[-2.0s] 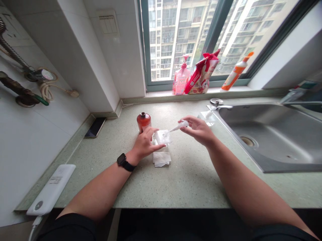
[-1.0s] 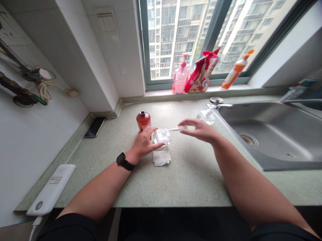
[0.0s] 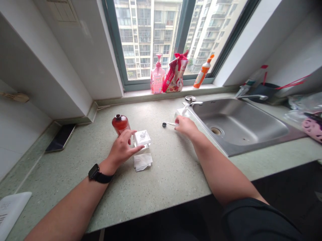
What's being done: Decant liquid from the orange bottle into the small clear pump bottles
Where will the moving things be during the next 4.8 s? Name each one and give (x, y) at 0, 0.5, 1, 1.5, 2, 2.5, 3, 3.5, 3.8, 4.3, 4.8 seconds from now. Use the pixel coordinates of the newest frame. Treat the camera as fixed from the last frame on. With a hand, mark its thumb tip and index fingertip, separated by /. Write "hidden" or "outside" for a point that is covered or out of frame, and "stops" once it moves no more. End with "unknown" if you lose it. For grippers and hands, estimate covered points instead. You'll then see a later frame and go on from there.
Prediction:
orange bottle: (121, 125) (121, 125) (121, 125) (121, 125) (121, 125) (121, 125) (123, 128) (126, 128) (126, 128) (130, 129) (131, 129)
clear square bottle: (142, 139) (142, 139) (142, 139) (142, 139) (144, 140) (145, 140) (147, 133) (148, 107) (149, 111) (150, 116) (150, 116)
white pump head with tube: (175, 125) (174, 127) (172, 127) (172, 127) (170, 129) (170, 129) (170, 129) (170, 129) (170, 129) hidden hidden
left hand: (143, 145)/(138, 134) (143, 145)/(137, 134) (143, 145)/(138, 134) (143, 145)/(138, 134) (144, 148)/(139, 132) (122, 130)/(108, 119) (130, 134)/(121, 123) (130, 135)/(123, 123) (131, 135)/(123, 122) (134, 138)/(126, 125) (135, 138)/(127, 125)
right hand: (177, 129)/(176, 125) (175, 130)/(175, 126) (173, 131)/(173, 126) (171, 129)/(172, 125) (150, 147)/(146, 133) (149, 147)/(145, 135) (148, 141)/(147, 129) (147, 117)/(150, 101) (150, 120)/(151, 104) (152, 123)/(150, 108) (152, 124)/(148, 109)

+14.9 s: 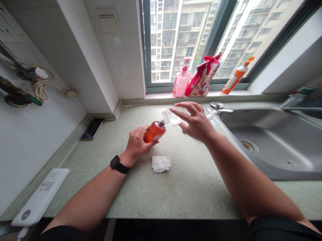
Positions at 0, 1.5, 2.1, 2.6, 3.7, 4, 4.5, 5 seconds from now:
clear square bottle: (174, 116) (174, 117) (173, 116) (172, 116) (169, 115) stops
right hand: (180, 121)/(169, 109) (182, 121)/(168, 110) (181, 121)/(167, 110) (180, 120)/(165, 110) (178, 118)/(159, 109) (176, 117)/(158, 110) stops

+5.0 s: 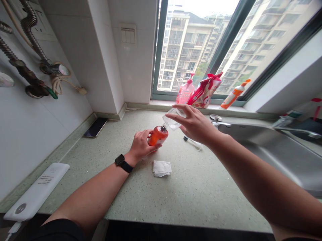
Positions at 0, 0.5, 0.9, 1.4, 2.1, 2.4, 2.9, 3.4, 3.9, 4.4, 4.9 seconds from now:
clear square bottle: (173, 120) (171, 119) (170, 119) (168, 119) (163, 119) (162, 119) (160, 119) (158, 119) stops
right hand: (183, 122)/(165, 116) (181, 121)/(164, 117) (180, 121)/(161, 117) (173, 127)/(160, 117) (168, 127)/(156, 111) (168, 127)/(155, 112) (169, 126)/(152, 113) (168, 126)/(152, 111) (167, 127)/(150, 111) stops

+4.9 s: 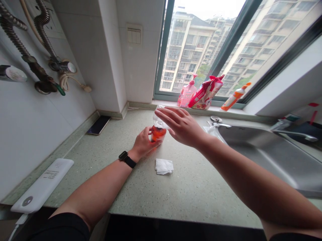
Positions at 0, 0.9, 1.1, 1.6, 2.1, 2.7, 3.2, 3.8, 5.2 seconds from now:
orange bottle: (158, 134) (160, 133) (160, 134) (160, 134) (151, 129) (154, 128) stops
clear square bottle: (162, 118) (170, 117) (174, 119) (178, 124) (173, 137) (168, 157) (170, 153) (175, 137) (168, 144)
folded white tissue: (164, 166) (164, 166) (164, 166) (164, 166) (164, 166) (164, 166) (166, 167) (163, 153) (161, 160)
left hand: (161, 141)/(154, 131) (162, 142)/(156, 131) (163, 142)/(157, 130) (163, 143)/(157, 131) (154, 135)/(148, 126) (150, 131)/(148, 138) (162, 168)/(157, 164) (164, 153)/(160, 152) (168, 147)/(162, 138)
right hand: (170, 126)/(155, 111) (175, 126)/(168, 106) (176, 128)/(174, 107) (177, 133)/(182, 116) (176, 139)/(176, 134) (174, 167)/(168, 148) (174, 161)/(171, 148) (178, 145)/(179, 135) (196, 147)/(197, 145)

